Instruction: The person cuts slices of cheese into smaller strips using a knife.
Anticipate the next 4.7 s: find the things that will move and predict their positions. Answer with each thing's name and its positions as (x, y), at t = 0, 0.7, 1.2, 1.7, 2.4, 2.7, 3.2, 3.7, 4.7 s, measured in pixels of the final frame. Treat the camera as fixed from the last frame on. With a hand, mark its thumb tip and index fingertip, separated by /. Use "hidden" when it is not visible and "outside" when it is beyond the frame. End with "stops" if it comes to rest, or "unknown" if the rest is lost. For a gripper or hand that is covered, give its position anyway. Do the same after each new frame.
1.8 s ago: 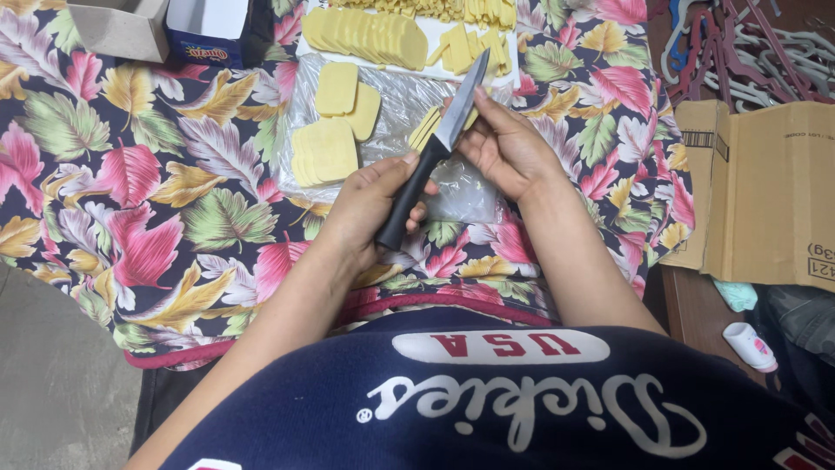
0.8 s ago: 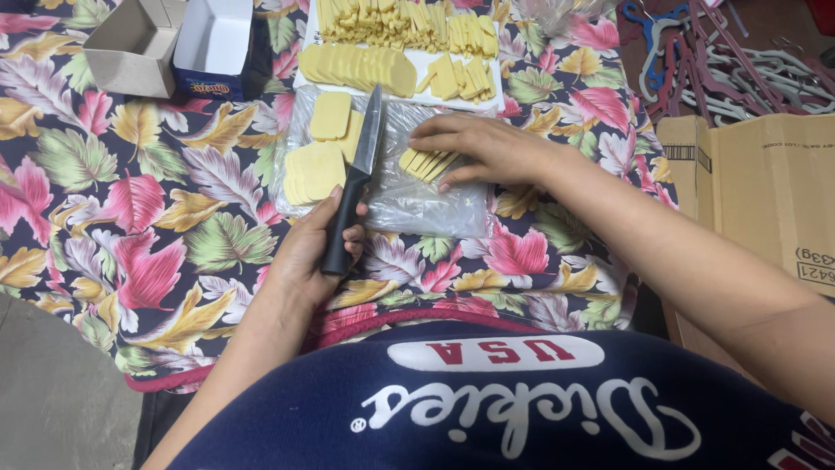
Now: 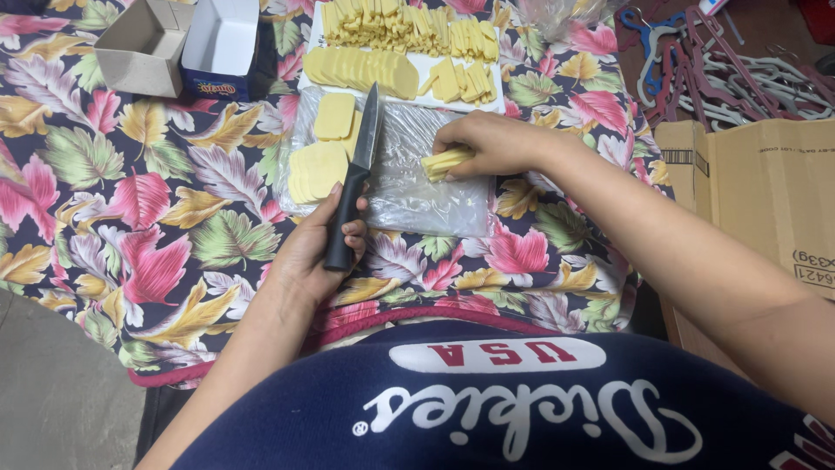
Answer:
black-handled kitchen knife: (356, 174) (415, 74) (451, 25) (454, 28) (435, 15) (401, 8) (386, 96) (270, 126) (379, 176)
bunch of yellow cheese strips: (445, 163) (489, 57) (486, 54) (486, 55) (481, 67) (471, 70) (453, 70) (474, 89) (474, 89)
yellow cheese slice: (334, 116) (334, 116) (334, 116) (334, 116) (334, 116) (334, 116) (334, 116) (328, 125) (441, 177)
left hand: (334, 184)/(361, 189) (419, 91)/(411, 108) (441, 50)/(431, 36) (441, 51)/(434, 35) (443, 46)/(423, 35) (419, 37)/(401, 40) (401, 132)/(384, 133) (302, 159)/(291, 164) (386, 204)/(376, 207)
right hand: (455, 180)/(445, 161) (484, 40)/(486, 47) (473, 55)/(480, 54) (476, 55)/(484, 51) (469, 50)/(486, 48) (457, 48)/(478, 52) (437, 62)/(460, 60) (332, 95)/(359, 102) (445, 204)/(447, 175)

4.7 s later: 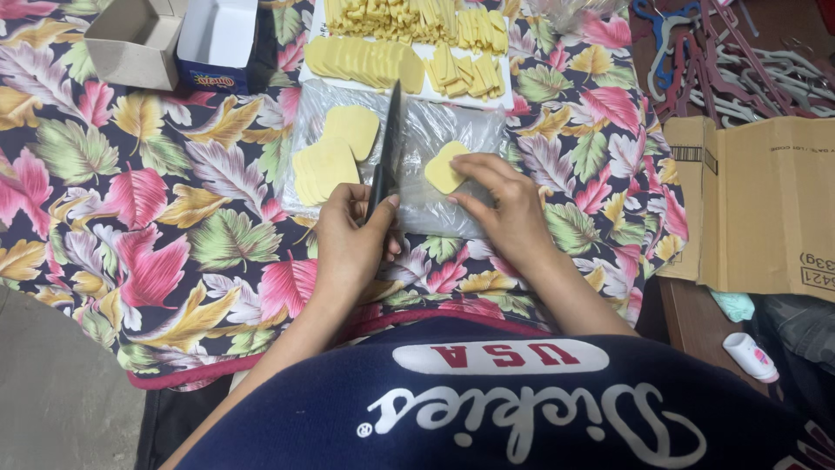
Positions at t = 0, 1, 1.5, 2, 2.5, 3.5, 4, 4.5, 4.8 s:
black-handled kitchen knife: (385, 167) (412, 184) (409, 188) (412, 192) (401, 183) (405, 190) stops
yellow cheese slice: (447, 167) (420, 159) stops
left hand: (392, 197)/(381, 200) (401, 210)/(386, 205) (399, 210)/(384, 207) (404, 215)/(388, 213) (393, 209)/(378, 201) (393, 211)/(380, 209) stops
right hand: (453, 197)/(455, 167) (457, 147)/(449, 166) (458, 151)/(449, 168) (457, 152)/(453, 167) (453, 150)/(436, 138) (455, 160)/(455, 128) (457, 163)/(443, 158) (457, 163)/(452, 127) (458, 165)/(454, 128)

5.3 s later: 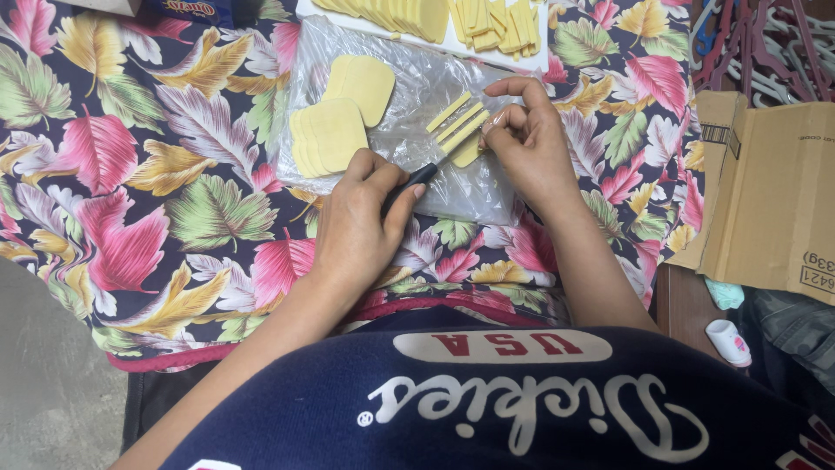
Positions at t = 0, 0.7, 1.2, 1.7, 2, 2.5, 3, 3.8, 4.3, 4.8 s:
black-handled kitchen knife: (434, 166) (433, 163) (437, 169) (438, 169) (436, 170) (445, 173) (443, 170) (438, 144) (429, 140) (422, 139)
yellow cheese slice: (462, 129) (462, 129) (462, 129) (462, 129) (462, 129) (462, 129) (462, 129) (484, 123) stops
left hand: (419, 190)/(404, 185) (422, 189)/(404, 183) (420, 193)/(404, 186) (423, 190)/(404, 187) (423, 195)/(407, 187) (429, 197)/(412, 190) (428, 194)/(412, 187) (424, 161)/(418, 175) (417, 156)/(413, 168) (411, 157)/(407, 169)
right hand: (489, 132)/(492, 92) (493, 127)/(475, 106) (494, 136)/(497, 87) (492, 136)/(499, 110) (494, 143)/(478, 127) (500, 146)/(516, 94) (499, 143)/(514, 91) (501, 145)/(508, 122) (507, 127)/(518, 107) (510, 118)/(504, 103)

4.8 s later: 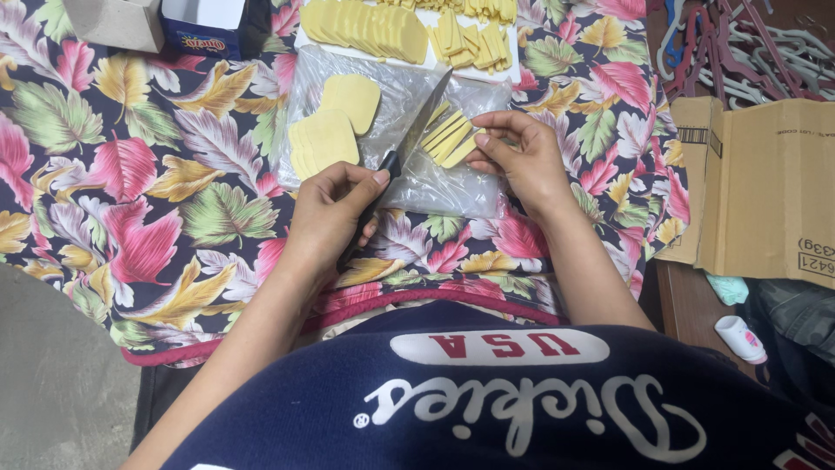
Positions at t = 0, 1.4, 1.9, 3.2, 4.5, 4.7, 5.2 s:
black-handled kitchen knife: (394, 159) (398, 144) (394, 126) (306, 116) (403, 175) stops
yellow cheese slice: (449, 137) (472, 154) (493, 58) (476, 50) hidden hidden hidden
yellow cheese slice: (351, 103) (351, 103) (351, 103) (352, 114) (430, 142) (426, 149) (426, 149)
left hand: (384, 177)/(382, 188) (390, 174)/(369, 171) (392, 157)/(377, 159) (319, 150)/(314, 153) (392, 205)/(378, 195) (392, 202)/(381, 198) (390, 201)/(380, 203)
right hand: (481, 136)/(475, 122) (478, 170)/(464, 144) (484, 71)/(486, 51) (360, 107)/(362, 84) (450, 129)/(442, 148) (446, 128)/(437, 145) (442, 126)/(436, 142)

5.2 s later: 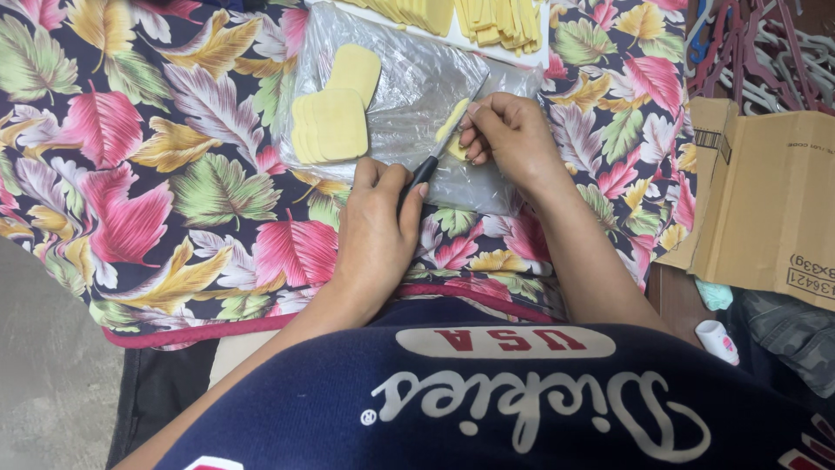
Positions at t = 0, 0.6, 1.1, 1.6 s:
left hand: (422, 186)/(409, 186) (423, 186)/(409, 183) (412, 181)/(397, 173) (419, 190)/(406, 188)
right hand: (474, 107)/(466, 124) (477, 110)/(483, 121) (471, 108)/(451, 90) (477, 119)/(477, 83)

